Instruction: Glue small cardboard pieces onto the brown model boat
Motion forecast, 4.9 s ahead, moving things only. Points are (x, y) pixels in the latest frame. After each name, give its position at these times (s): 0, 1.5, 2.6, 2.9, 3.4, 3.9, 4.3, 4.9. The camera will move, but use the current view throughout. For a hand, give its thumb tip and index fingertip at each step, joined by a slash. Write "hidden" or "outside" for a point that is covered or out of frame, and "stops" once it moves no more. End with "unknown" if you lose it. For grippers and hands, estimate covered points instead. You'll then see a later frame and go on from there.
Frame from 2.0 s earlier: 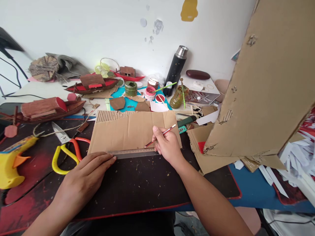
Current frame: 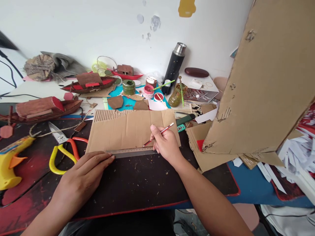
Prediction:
red pencil: (158, 134) (158, 135) (159, 134) (159, 134) (159, 135) (162, 133) stops
right hand: (150, 122)/(153, 140) (150, 123)/(152, 139) (150, 122)/(152, 139) (150, 123)/(152, 139) (151, 122)/(152, 139) (156, 118)/(156, 136) (158, 118)/(157, 135) (160, 117)/(158, 134)

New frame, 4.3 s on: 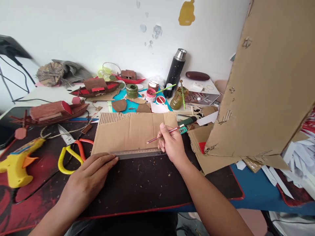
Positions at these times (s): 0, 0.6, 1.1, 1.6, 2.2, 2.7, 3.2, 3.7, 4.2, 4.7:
red pencil: (165, 134) (166, 133) (165, 133) (165, 133) (164, 133) (161, 133) (153, 135) (164, 130) (173, 129) (175, 128)
clear plastic ruler: (136, 153) (136, 154) (139, 163) (141, 163) (138, 164) (138, 165) (136, 165) (144, 160) (154, 153) (152, 151)
flat cardboard sheet: (136, 133) (136, 133) (136, 133) (136, 133) (136, 133) (132, 135) (127, 133) (130, 133) (135, 132) (134, 130)
left hand: (108, 166)/(119, 160) (105, 166)/(118, 159) (106, 176)/(117, 168) (109, 173)/(118, 165) (106, 173)/(117, 168) (109, 171)/(117, 168) (107, 169)/(115, 166) (116, 169)/(128, 162) (128, 158)/(140, 150) (127, 158)/(136, 153)
right hand: (160, 121)/(159, 137) (161, 120)/(160, 136) (161, 120)/(159, 136) (162, 121)/(160, 136) (160, 120)/(159, 136) (158, 121)/(157, 136) (149, 122)/(149, 137) (162, 115)/(159, 132) (172, 115)/(167, 131) (174, 115)/(168, 131)

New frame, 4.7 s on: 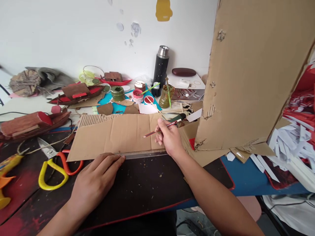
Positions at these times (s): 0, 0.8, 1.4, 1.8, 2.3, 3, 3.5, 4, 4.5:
left hand: (116, 164)/(125, 158) (123, 168)/(132, 158) (124, 168)/(135, 158) (124, 167)/(133, 158) (123, 167)/(134, 157) (124, 166)/(134, 156) stops
right hand: (158, 116)/(156, 131) (154, 117)/(154, 132) (153, 117)/(153, 134) (152, 118)/(153, 134) stops

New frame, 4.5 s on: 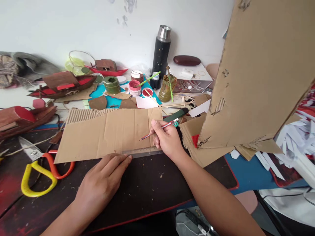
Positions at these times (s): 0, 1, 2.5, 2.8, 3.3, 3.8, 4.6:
right hand: (150, 116)/(151, 134) (147, 120)/(151, 139) (145, 121)/(149, 140) stops

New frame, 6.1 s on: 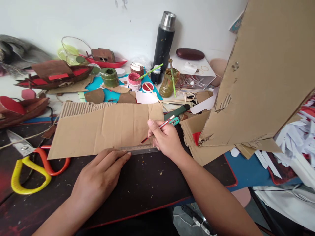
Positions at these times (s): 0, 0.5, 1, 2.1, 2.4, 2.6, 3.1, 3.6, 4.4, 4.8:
clear plastic ruler: (141, 149) (141, 149) (143, 149) (74, 132) (86, 140) (93, 143) (108, 147) (109, 148) (113, 156) (103, 151)
left hand: (120, 160)/(130, 155) (119, 160)/(131, 155) (119, 162)/(132, 154) (14, 146)/(26, 142) (35, 148)/(47, 144) (49, 155)/(61, 147) (67, 156)/(82, 146) (87, 163)/(100, 148) (87, 171)/(102, 157) (81, 162)/(94, 144)
right hand: (146, 117)/(150, 136) (144, 118)/(149, 137) (148, 115)/(152, 134) (150, 114)/(154, 131) (152, 113)/(155, 131) (152, 112)/(154, 130) (152, 113)/(154, 130) stops

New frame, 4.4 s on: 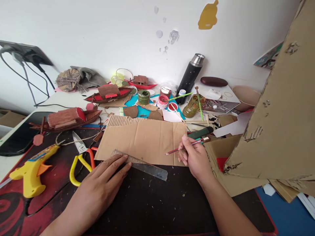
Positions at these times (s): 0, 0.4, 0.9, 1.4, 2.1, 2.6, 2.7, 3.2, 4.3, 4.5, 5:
red pencil: (187, 146) (187, 146) (187, 147) (186, 147) (175, 144) (160, 136) (155, 137) stops
clear plastic ruler: (140, 166) (134, 159) (136, 162) (124, 167) (124, 167) (125, 166) (125, 166) (127, 168) stops
left hand: (120, 176)/(132, 165) (118, 166)/(129, 152) (117, 167)/(129, 156) (115, 159)/(130, 152) (123, 160)/(132, 148) (123, 159)/(131, 149) (123, 159)/(132, 149) (126, 162)/(135, 146) (127, 165)/(135, 145) stops
right hand: (183, 134)/(179, 149) (183, 134)/(179, 150) (182, 135)/(179, 150) (182, 136)/(178, 150) (170, 131)/(168, 147) (154, 122)/(153, 140) (149, 123)/(149, 141) (152, 122)/(152, 137) (151, 124)/(150, 140) stops

